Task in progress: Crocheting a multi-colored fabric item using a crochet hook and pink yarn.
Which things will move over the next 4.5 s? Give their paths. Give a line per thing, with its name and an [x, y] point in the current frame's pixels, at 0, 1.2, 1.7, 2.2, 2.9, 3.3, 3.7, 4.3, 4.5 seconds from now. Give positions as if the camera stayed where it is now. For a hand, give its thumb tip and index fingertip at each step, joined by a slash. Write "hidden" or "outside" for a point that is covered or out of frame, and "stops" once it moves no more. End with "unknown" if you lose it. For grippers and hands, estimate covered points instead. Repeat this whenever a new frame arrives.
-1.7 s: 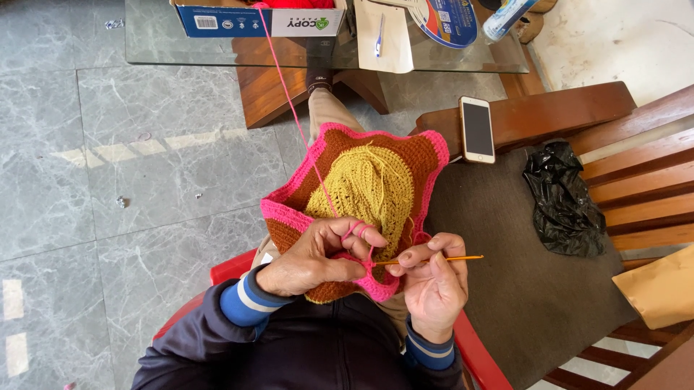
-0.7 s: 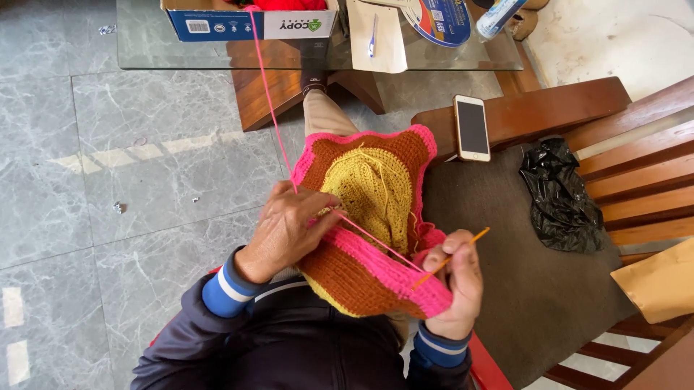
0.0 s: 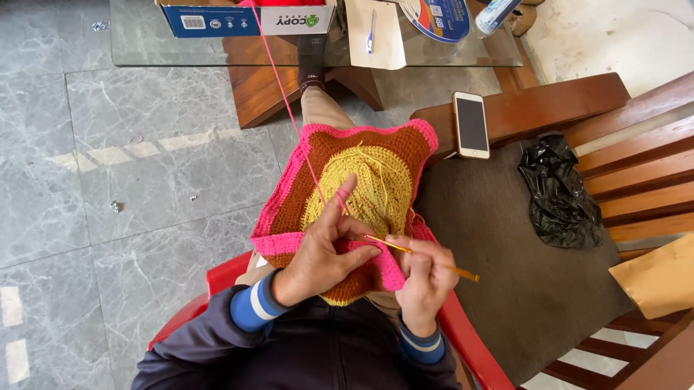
orange-gold crochet hook: [423, 258] [414, 283] [404, 287] [417, 273] [409, 282] [395, 286] [404, 277] [415, 300] [414, 306]
pink yarn strand: [296, 128] [301, 127] [290, 128] [298, 128] [274, 127] [302, 127] [299, 126] [292, 127] [292, 128]
left hand: [378, 250]/[351, 176] [376, 269]/[355, 184] [380, 267]/[330, 180] [374, 272]/[348, 183] [344, 226]/[348, 239] [375, 261]/[355, 191] [370, 262]/[362, 194] [366, 257]/[360, 193] [359, 260]/[364, 200]
right hand: [417, 249]/[409, 247] [417, 280]/[413, 276] [392, 268]/[393, 263] [421, 270]/[415, 263] [412, 274]/[408, 271] [387, 278]/[386, 268] [405, 279]/[405, 270] [415, 301]/[416, 289] [411, 310]/[413, 290]

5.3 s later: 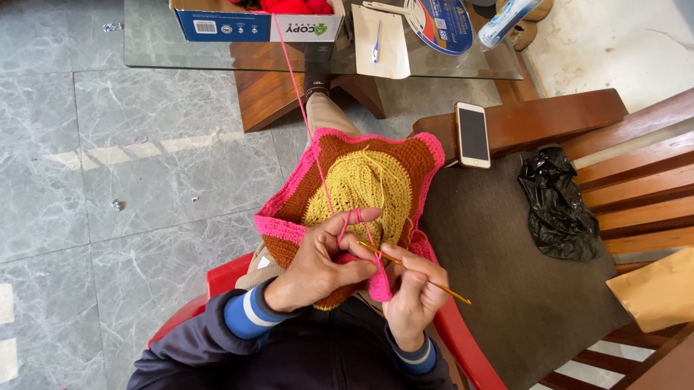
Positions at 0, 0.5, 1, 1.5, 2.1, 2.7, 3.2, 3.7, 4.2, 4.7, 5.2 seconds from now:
orange-gold crochet hook: [414, 272] [406, 277] [420, 254] [425, 255] [404, 280] [422, 250] [429, 281] [396, 285] [435, 280] [394, 275] [427, 295]
left hand: [378, 267]/[379, 212] [376, 278]/[379, 211] [369, 264]/[378, 214] [368, 269]/[381, 222] [376, 266]/[378, 219] [370, 270]/[380, 227] [362, 257]/[379, 232] [370, 264]/[375, 217] [371, 261]/[365, 244] [379, 267]/[359, 194] [365, 259]/[369, 209]
right hand: [417, 265]/[410, 261] [393, 262]/[387, 253] [429, 253]/[416, 249] [432, 254]/[419, 255] [391, 271]/[395, 261] [438, 248]/[420, 245] [423, 272]/[417, 268] [393, 289]/[394, 278] [437, 271]/[429, 269] [381, 267]/[388, 256] [425, 291]/[422, 281]

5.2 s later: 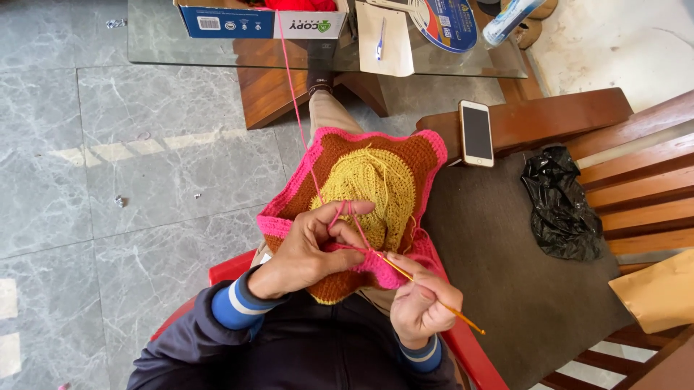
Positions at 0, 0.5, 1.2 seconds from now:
yellow, brown and pink crocheted piece: [356, 209] [357, 209] [366, 226]
orange-gold crochet hook: [429, 292] [415, 268] [448, 333]
pink yarn strand: [300, 128] [307, 127] [315, 127]
left hand: [367, 257]/[372, 206] [376, 267]/[382, 205] [370, 295]/[368, 304]
right hand: [427, 288]/[424, 279] [415, 260]/[407, 260] [453, 338]/[440, 334]

